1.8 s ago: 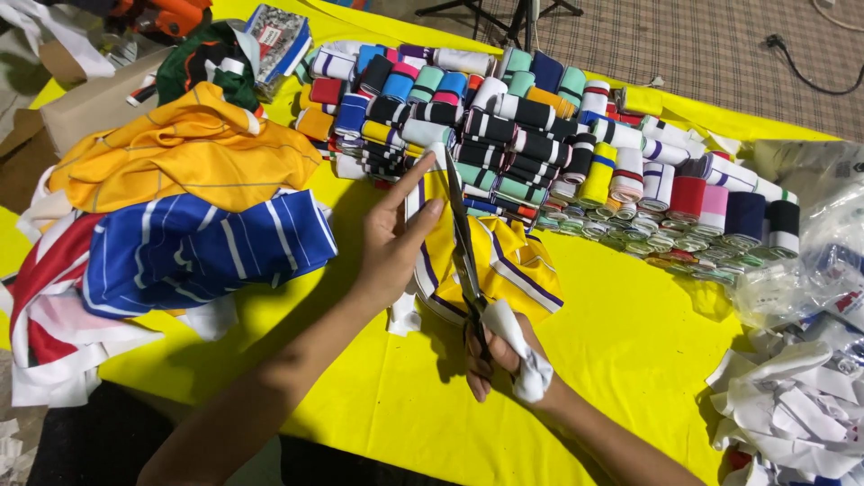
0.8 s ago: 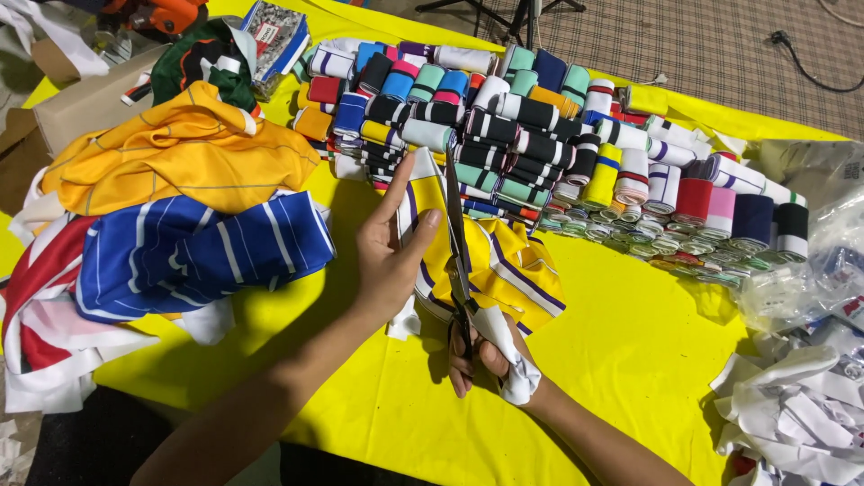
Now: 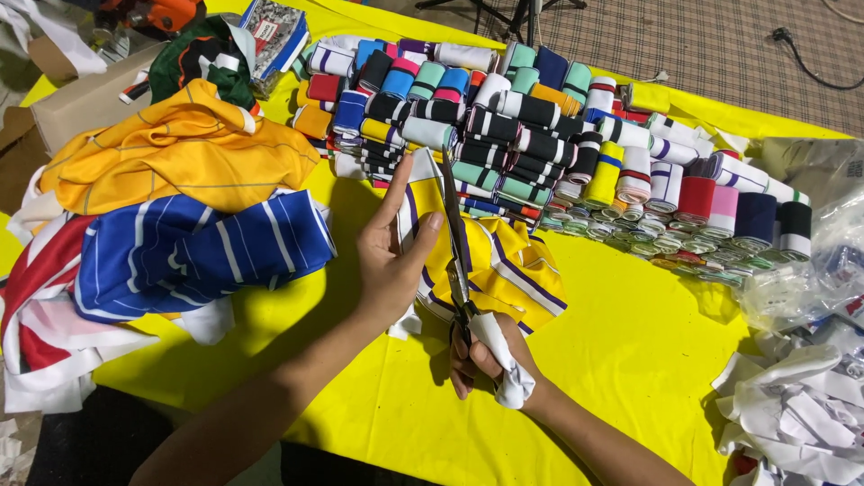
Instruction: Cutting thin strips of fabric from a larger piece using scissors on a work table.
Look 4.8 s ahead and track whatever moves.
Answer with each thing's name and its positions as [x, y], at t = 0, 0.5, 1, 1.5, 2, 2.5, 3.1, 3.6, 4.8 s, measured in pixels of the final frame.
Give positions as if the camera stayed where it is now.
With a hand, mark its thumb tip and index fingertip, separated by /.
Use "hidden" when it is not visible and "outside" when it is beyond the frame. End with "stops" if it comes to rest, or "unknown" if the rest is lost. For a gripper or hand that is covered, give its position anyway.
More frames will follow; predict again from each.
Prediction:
large scissors with white-wrapped handle: [462, 298] [462, 300] [467, 300] [468, 301] [468, 301] [472, 301] [482, 307] [521, 319] [523, 326]
left hand: [438, 218]/[407, 160] [439, 221]/[406, 161] [445, 233]/[419, 173] [445, 237]/[421, 179] [447, 237]/[423, 178] [451, 241]/[429, 181] [433, 214]/[416, 170] [447, 233]/[442, 177] [448, 263]/[465, 203]
right hand: [476, 351]/[465, 358] [462, 342]/[471, 367] [483, 357]/[465, 360] [485, 360]/[466, 360] [472, 351]/[473, 363] [483, 357]/[473, 361] [504, 363]/[488, 374] [558, 382]/[545, 381] [577, 401]/[537, 377]

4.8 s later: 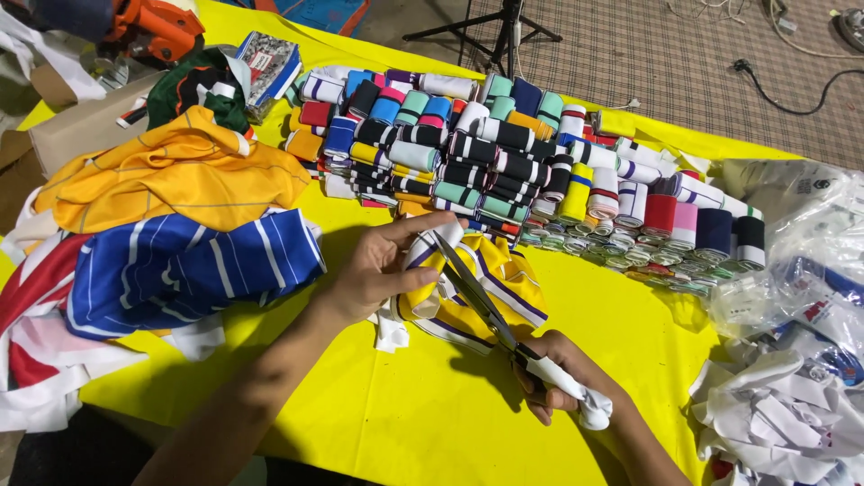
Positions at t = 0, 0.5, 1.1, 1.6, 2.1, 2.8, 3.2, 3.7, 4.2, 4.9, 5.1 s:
large scissors with white-wrapped handle: [505, 335] [506, 333] [508, 337] [506, 342] [508, 343] [496, 346] [501, 346] [503, 344] [501, 341] [514, 296] [523, 294]
left hand: [433, 275]/[449, 219] [437, 252]/[439, 203] [439, 273]/[448, 202] [448, 270]/[453, 235] [439, 267]/[438, 251] [424, 268]/[428, 251] [427, 261]/[421, 254] [409, 232]/[421, 231] [389, 207]/[413, 198] [461, 285]/[479, 264] [476, 302]/[493, 291]
right hand: [556, 402]/[520, 384] [557, 398]/[530, 392] [561, 397]/[516, 373] [551, 397]/[522, 398] [570, 390]/[528, 390] [558, 399]/[523, 360] [560, 402]/[528, 360] [559, 394]/[527, 359] [556, 392]/[528, 354] [532, 356]/[510, 355] [500, 356]/[502, 351]

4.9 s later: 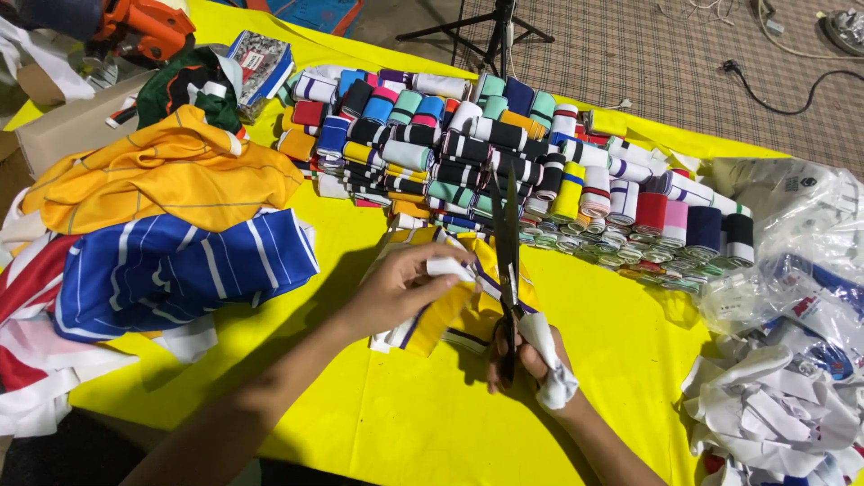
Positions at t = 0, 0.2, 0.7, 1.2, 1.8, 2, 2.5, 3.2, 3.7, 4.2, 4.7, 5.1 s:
large scissors with white-wrapped handle: [509, 294] [517, 292] [527, 288] [523, 306] [557, 299] [558, 295] [534, 314] [516, 346] stops
yellow fabric with purple and white stripes: [455, 297] [465, 274] [467, 274] [469, 277] [478, 292] [477, 295] [466, 291] [475, 290] stops
left hand: [456, 283]/[474, 262] [471, 300]/[488, 289] [480, 309]/[489, 286] [479, 313]/[494, 285] [462, 278]/[466, 254] [462, 274]/[473, 257] [443, 258]/[443, 228] [435, 281]/[452, 242] [447, 296]/[464, 257] [443, 290]/[462, 247] [450, 294]/[464, 246] [450, 295]/[465, 245]
right hand: [526, 354]/[504, 353] [495, 354]/[497, 349] [487, 341]/[507, 351] [502, 351]/[494, 332] [537, 347]/[545, 368] [538, 338]/[554, 364] [533, 358]/[538, 372] [555, 409]/[550, 407] [549, 410]/[544, 408] [547, 411]/[546, 406] [537, 405]/[546, 405] [540, 406]/[544, 403]

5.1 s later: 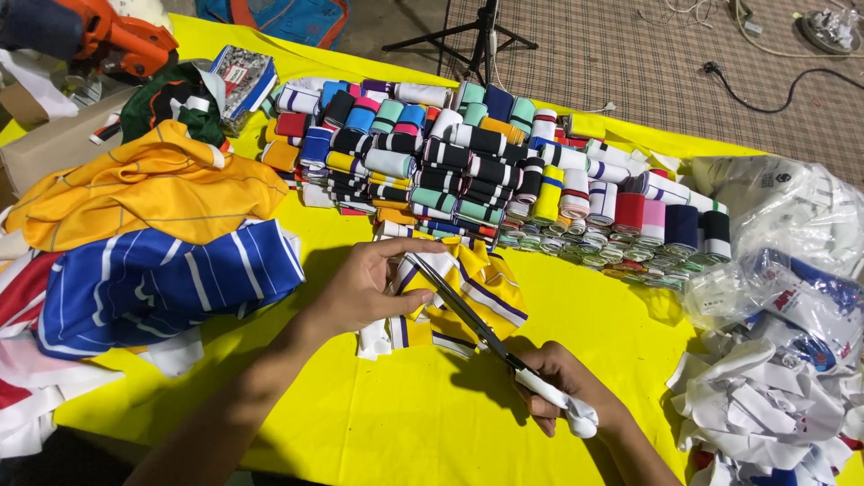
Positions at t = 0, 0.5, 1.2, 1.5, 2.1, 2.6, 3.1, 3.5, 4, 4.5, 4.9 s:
large scissors with white-wrapped handle: [498, 348] [499, 348] [502, 349] [504, 349] [503, 361] [496, 371] [493, 373] [492, 372] [497, 358] [498, 345] [499, 348]
left hand: [432, 299]/[445, 249] [432, 298]/[445, 248] [435, 301]/[446, 253] [438, 292]/[443, 260] [428, 288]/[423, 275] [426, 293]/[427, 273] [427, 292]/[432, 275] [425, 289]/[428, 273] [421, 268]/[419, 225] [411, 269]/[423, 266] [412, 267]/[425, 232]
right hand: [523, 406]/[530, 404] [526, 405]/[530, 404] [533, 406]/[533, 405] [539, 402]/[528, 402] [551, 418]/[526, 421] [536, 430]/[514, 428] [541, 429]/[504, 427] [534, 433]/[514, 429] [526, 412]/[511, 416] [524, 403]/[513, 403] [530, 404]/[519, 405]

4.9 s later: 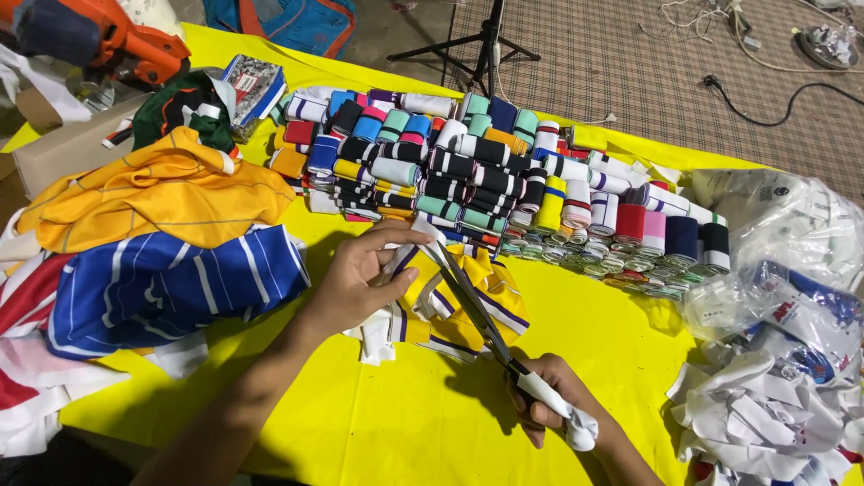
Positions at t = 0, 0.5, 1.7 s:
left hand: [418, 273]/[430, 239] [425, 292]/[441, 271] [433, 306]/[447, 267]

